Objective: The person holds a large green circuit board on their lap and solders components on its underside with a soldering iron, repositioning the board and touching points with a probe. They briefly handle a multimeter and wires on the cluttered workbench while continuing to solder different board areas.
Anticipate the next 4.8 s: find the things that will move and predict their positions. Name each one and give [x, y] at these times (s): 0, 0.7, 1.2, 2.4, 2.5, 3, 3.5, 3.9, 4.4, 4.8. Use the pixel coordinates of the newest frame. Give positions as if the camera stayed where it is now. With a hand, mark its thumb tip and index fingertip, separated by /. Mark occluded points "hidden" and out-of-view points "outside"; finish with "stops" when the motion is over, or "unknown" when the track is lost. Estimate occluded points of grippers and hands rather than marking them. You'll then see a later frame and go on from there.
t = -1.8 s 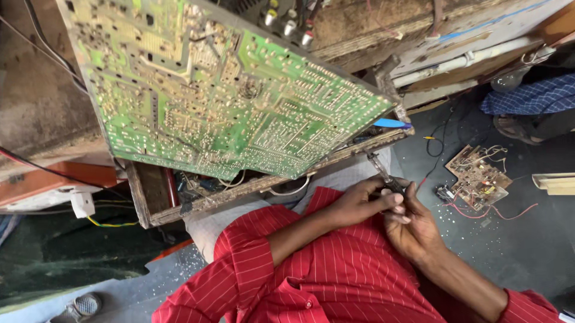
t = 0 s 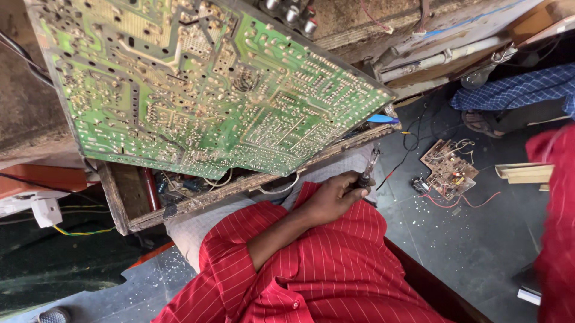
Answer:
black-handled soldering iron: [366, 178] [362, 171] [362, 169] [362, 168] [362, 168] [363, 170] [363, 168] [361, 171] [383, 167] [425, 116]
green-handled wire cutters: hidden [425, 136] [422, 138] [414, 148] [414, 148] [418, 148] [420, 155] [541, 55] outside outside
left hand: [366, 192]/[371, 184] [363, 185]/[362, 179] [362, 183]/[362, 177] [363, 182]/[363, 177] [364, 181]/[362, 178] [363, 184]/[366, 178] [361, 179]/[364, 170] [361, 182]/[365, 172] [379, 197]/[382, 189] [435, 170]/[436, 150]

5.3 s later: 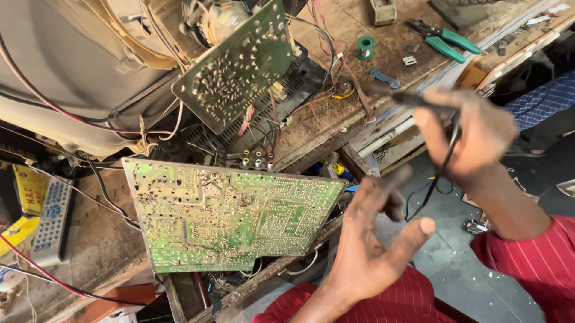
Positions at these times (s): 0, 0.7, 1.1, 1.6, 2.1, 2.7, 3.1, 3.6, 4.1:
large green circuit board: [230, 214] [230, 214] [230, 214] [230, 214] [230, 214] [230, 214] [230, 214] [243, 197] [248, 183]
black-handled soldering iron: [406, 99] [378, 68] [404, 63] [375, 77] [374, 79] [376, 80] [377, 79] hidden hidden
left hand: [429, 228]/[405, 174] [387, 226]/[384, 205] [385, 225]/[383, 206] [383, 226]/[383, 206] [383, 225]/[383, 206] [386, 269]/[392, 251] [274, 299]/[274, 290] [202, 281]/[181, 260] [203, 253]/[195, 235]
right hand: [419, 112]/[435, 95] [408, 55]/[411, 54] [441, 48]/[440, 52] [410, 64]/[410, 67] [409, 64]/[409, 65] [412, 65]/[412, 67] [413, 67]/[413, 67] unknown

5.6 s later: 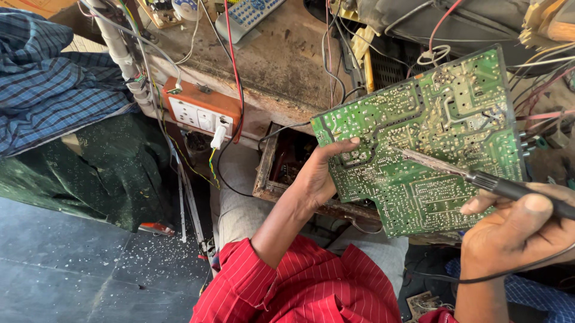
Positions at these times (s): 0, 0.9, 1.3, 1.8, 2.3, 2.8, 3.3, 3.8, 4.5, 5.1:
large green circuit board: [427, 144] [426, 144] [419, 149] [414, 151] [415, 150] [423, 145] [425, 144] [427, 146] [403, 153] [413, 152]
black-handled soldering iron: [476, 179] [470, 178] [460, 183] [456, 184] [456, 184] [461, 185] [459, 186] [447, 193] [438, 195] [446, 189]
left hand: [351, 144]/[362, 138] [352, 145]/[362, 137] [351, 146]/[362, 138] [347, 146]/[356, 138] [347, 145]/[358, 136] [350, 145]/[358, 137] [350, 145]/[359, 136] [351, 144]/[359, 135] [340, 144]/[347, 137] [342, 144]/[351, 135]
right hand: [536, 207]/[525, 194] [522, 197]/[506, 195] [512, 196]/[502, 197] [502, 198]/[499, 194] [505, 197]/[499, 195] [515, 203]/[507, 201] [507, 204]/[510, 201] [476, 215]/[503, 208] [445, 214]/[475, 206] [475, 203]/[481, 197]

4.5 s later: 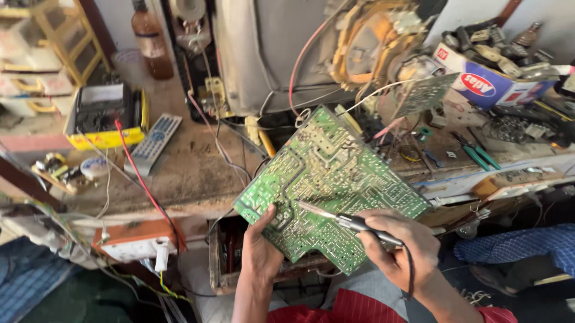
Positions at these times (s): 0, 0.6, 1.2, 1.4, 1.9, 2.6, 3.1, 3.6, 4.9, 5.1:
large green circuit board: [325, 190] [330, 187] [333, 180] stops
black-handled soldering iron: [347, 220] [356, 209] [361, 201] [364, 201] [358, 202] [362, 184] [359, 179] [355, 182] [424, 178] [496, 170]
left hand: [271, 208]/[276, 198] [272, 208]/[278, 196] [275, 208]/[279, 197] [276, 208]/[280, 198] [276, 207]/[281, 196] [276, 206]/[284, 198] [275, 207]/[283, 197] [274, 206]/[282, 197] [261, 207]/[266, 196] [230, 214]/[250, 199]
right hand: [361, 232]/[373, 216] [379, 211]/[382, 203] [390, 206]/[398, 197] [391, 206]/[399, 198] [385, 205]/[393, 196] [400, 190]/[396, 186] [392, 178]/[393, 174] [388, 181]/[393, 176] [460, 164]/[448, 167] [525, 173]/[512, 176]

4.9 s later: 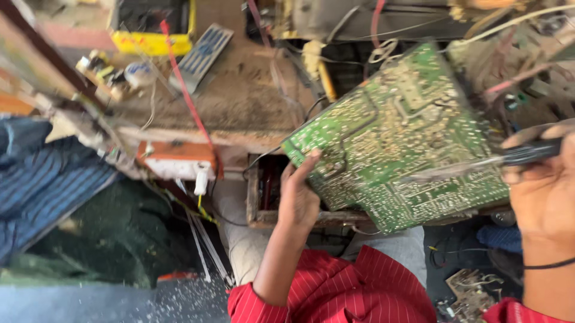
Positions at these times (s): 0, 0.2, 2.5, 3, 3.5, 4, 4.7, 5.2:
black-handled soldering iron: [509, 158] outside hidden hidden [489, 202] [500, 192] [488, 182] [481, 172]
left hand: [310, 153]/[314, 143] [275, 154]/[298, 142] [261, 136]/[253, 122] [331, 188]/[331, 166] [341, 177]/[349, 166] [341, 178]/[348, 164] [341, 178]/[351, 171] [333, 190]/[349, 185]
right hand: [570, 150]/[549, 152] outside unknown

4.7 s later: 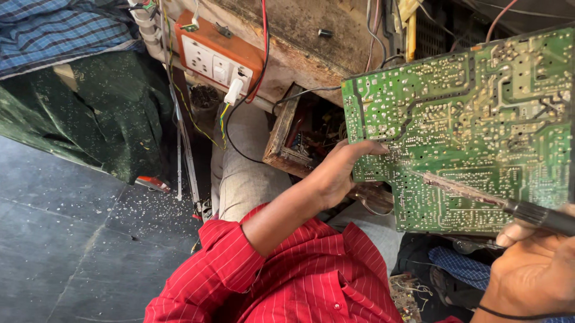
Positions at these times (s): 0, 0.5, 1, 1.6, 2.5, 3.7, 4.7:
black-handled soldering iron: [514, 207] [514, 196] [519, 194] [522, 190] [505, 208] [507, 208] [510, 210]
left hand: [380, 148]/[389, 146] [366, 157]/[382, 158] [363, 159]/[385, 162] [354, 168]/[382, 165] [382, 168]/[411, 163] [386, 166]/[405, 172] [385, 165]/[407, 173]
right hand: [570, 244]/[536, 233] [574, 229]/[548, 212] outside/[557, 208] outside/[558, 207] [572, 233]/[533, 227] outside/[533, 238] [572, 246]/[542, 235]

